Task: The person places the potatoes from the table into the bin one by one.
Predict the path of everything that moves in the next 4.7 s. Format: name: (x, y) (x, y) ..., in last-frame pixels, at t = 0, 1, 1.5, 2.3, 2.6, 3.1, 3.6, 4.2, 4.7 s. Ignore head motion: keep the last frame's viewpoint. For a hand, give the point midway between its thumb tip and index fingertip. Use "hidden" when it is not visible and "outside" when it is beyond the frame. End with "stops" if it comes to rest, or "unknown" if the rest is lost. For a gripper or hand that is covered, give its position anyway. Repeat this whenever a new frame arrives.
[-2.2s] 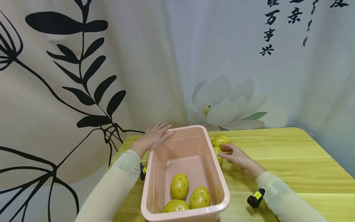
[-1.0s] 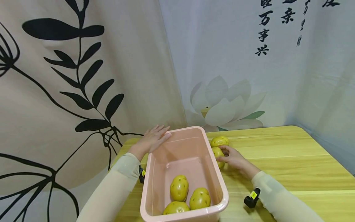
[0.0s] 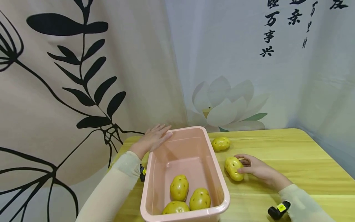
yellow potato: (235, 168) (229, 170) (231, 168) (238, 161) (239, 160) (239, 159) (237, 155) (236, 146) (234, 141)
right hand: (232, 162) (220, 166) (221, 166) (227, 154) (228, 152) (228, 151) (227, 147) (225, 139) (222, 133)

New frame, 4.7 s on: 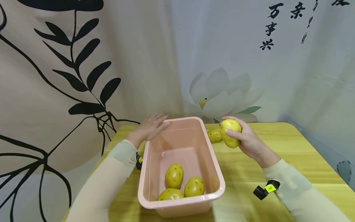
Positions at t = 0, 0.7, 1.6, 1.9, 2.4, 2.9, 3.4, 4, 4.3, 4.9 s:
yellow potato: (231, 133) (220, 129) (195, 128) (185, 129) (181, 138) (182, 148) (179, 156) (170, 164) (169, 165) (186, 187)
right hand: (220, 125) (208, 122) (183, 123) (174, 125) (169, 135) (170, 149) (165, 161) (158, 168) stops

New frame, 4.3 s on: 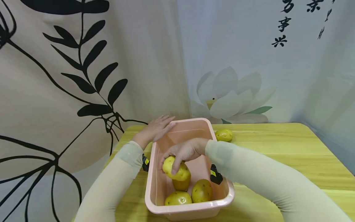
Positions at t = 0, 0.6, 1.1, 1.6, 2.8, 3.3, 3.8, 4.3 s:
yellow potato: (176, 168) (194, 192) stops
right hand: (164, 172) (166, 172) (164, 167) (164, 166) (164, 166) (166, 163) (170, 164) (193, 158)

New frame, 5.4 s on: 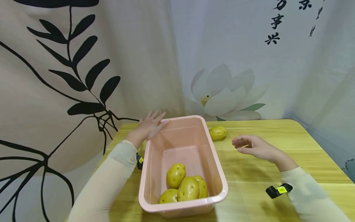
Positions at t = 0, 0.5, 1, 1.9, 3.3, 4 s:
right hand: (231, 145) (227, 137) (217, 132) (208, 133) (211, 136) (213, 139)

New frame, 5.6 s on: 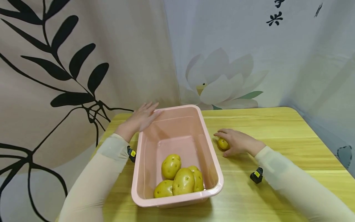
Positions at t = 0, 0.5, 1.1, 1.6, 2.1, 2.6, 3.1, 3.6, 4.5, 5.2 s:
yellow potato: (225, 144) (224, 143) (224, 141) (224, 138) (223, 132) (224, 126) (221, 121) (219, 117) (189, 116) (179, 126)
right hand: (215, 144) (216, 144) (216, 143) (214, 139) (211, 134) (211, 127) (208, 122) (205, 119) (175, 118) (163, 128)

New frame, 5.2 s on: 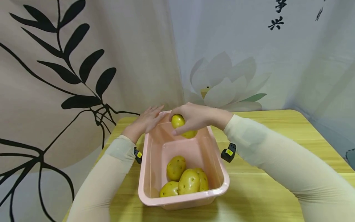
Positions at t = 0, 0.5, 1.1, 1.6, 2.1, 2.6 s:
yellow potato: (184, 126) (183, 133) (184, 144) (182, 152) (183, 160) (194, 161)
right hand: (168, 128) (168, 137) (170, 149) (169, 158) (170, 163) (165, 154)

